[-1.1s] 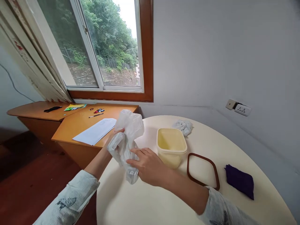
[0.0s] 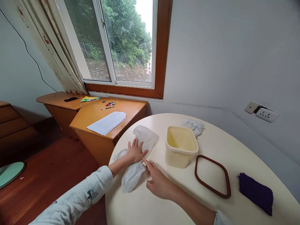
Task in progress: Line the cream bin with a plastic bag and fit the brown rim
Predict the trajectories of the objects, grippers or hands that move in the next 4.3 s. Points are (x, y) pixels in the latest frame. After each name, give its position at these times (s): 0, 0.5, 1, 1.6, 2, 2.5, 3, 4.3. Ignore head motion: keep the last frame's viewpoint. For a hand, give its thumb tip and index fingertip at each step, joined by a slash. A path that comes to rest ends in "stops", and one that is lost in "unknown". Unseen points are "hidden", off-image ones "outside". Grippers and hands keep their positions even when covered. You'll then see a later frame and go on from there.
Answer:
white plastic bag: (136, 156) (139, 145) stops
white plastic bag with dark print: (194, 128) (194, 128) (194, 128) (189, 124) (188, 123) (214, 114) (265, 137) (188, 197)
left hand: (148, 150)/(143, 141) (153, 131)/(152, 127) (163, 137)/(163, 140) (161, 138)/(162, 141) (161, 139)/(162, 141) (162, 140)/(163, 142) (161, 129)/(161, 129) (184, 179)/(182, 176)
right hand: (150, 183)/(144, 159) (170, 186)/(166, 187) (205, 161)/(210, 165) (199, 127)/(193, 119) (196, 126)/(193, 123) (219, 107)/(216, 108) (264, 127)/(257, 119) (194, 180)/(186, 171)

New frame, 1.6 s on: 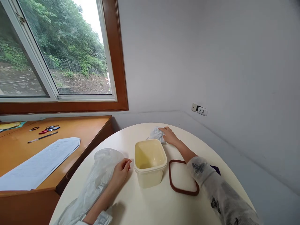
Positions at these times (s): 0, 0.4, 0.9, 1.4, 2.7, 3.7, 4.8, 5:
white plastic bag with dark print: (157, 134) (157, 134) (173, 122) (205, 138) outside outside outside outside
left hand: (131, 161)/(132, 164) (131, 162)/(133, 164) (132, 163)/(134, 165) (127, 154)/(127, 152) (161, 209)/(158, 207) (157, 198)/(151, 210) (153, 201)/(144, 212) (146, 196)/(141, 207)
right hand: (165, 135)/(160, 129) (163, 134)/(160, 132) (176, 115)/(174, 115) (204, 130)/(199, 124) (170, 204)/(160, 198) (171, 205)/(165, 211) outside outside

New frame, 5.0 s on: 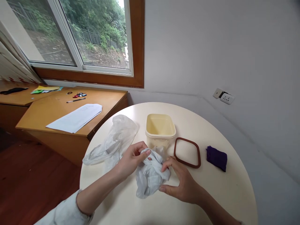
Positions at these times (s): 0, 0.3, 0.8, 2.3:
white plastic bag with dark print: (152, 173) (155, 176) (151, 166) (159, 180)
left hand: (152, 150)/(147, 157) (156, 163)/(151, 160) (146, 153)/(139, 159) (144, 130)/(138, 135)
right hand: (161, 187)/(164, 174) (167, 172)/(168, 169) (166, 168)/(169, 165) (171, 128)/(161, 125)

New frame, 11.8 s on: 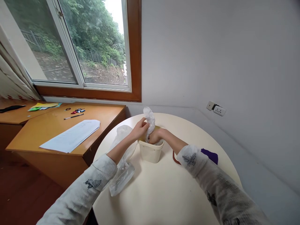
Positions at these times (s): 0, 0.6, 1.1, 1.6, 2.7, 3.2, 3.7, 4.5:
white plastic bag with dark print: (149, 127) (154, 127) (157, 118) (162, 117) (160, 152) (164, 153) (169, 151) (163, 139)
left hand: (150, 124)/(152, 122) (148, 117)/(151, 121) (149, 106)/(151, 108) (135, 111)/(138, 111) (162, 158)/(149, 133) (150, 142)/(153, 137) (147, 164)/(153, 151) (149, 120)/(148, 123)

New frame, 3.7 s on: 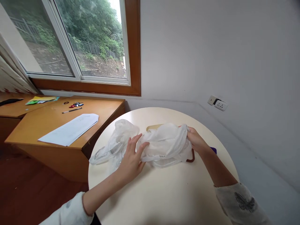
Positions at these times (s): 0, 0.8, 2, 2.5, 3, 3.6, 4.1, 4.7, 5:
white plastic bag with dark print: (166, 145) (161, 134) (163, 145) (162, 144) (163, 147) (162, 152) stops
left hand: (144, 158)/(150, 145) (147, 114)/(146, 117) (163, 152)/(145, 127) (160, 160)/(148, 134) (158, 163)/(146, 135) (162, 153)/(158, 151) (160, 153)/(157, 149) (161, 152)/(156, 149) (161, 151)/(157, 149)
right hand: (179, 129)/(176, 129) (180, 126)/(178, 129) (166, 149)/(172, 128) (162, 156)/(166, 138) (171, 155)/(178, 134) (159, 141)/(166, 140) (163, 151)/(162, 144) (156, 141)/(149, 139) (156, 140)/(153, 142)

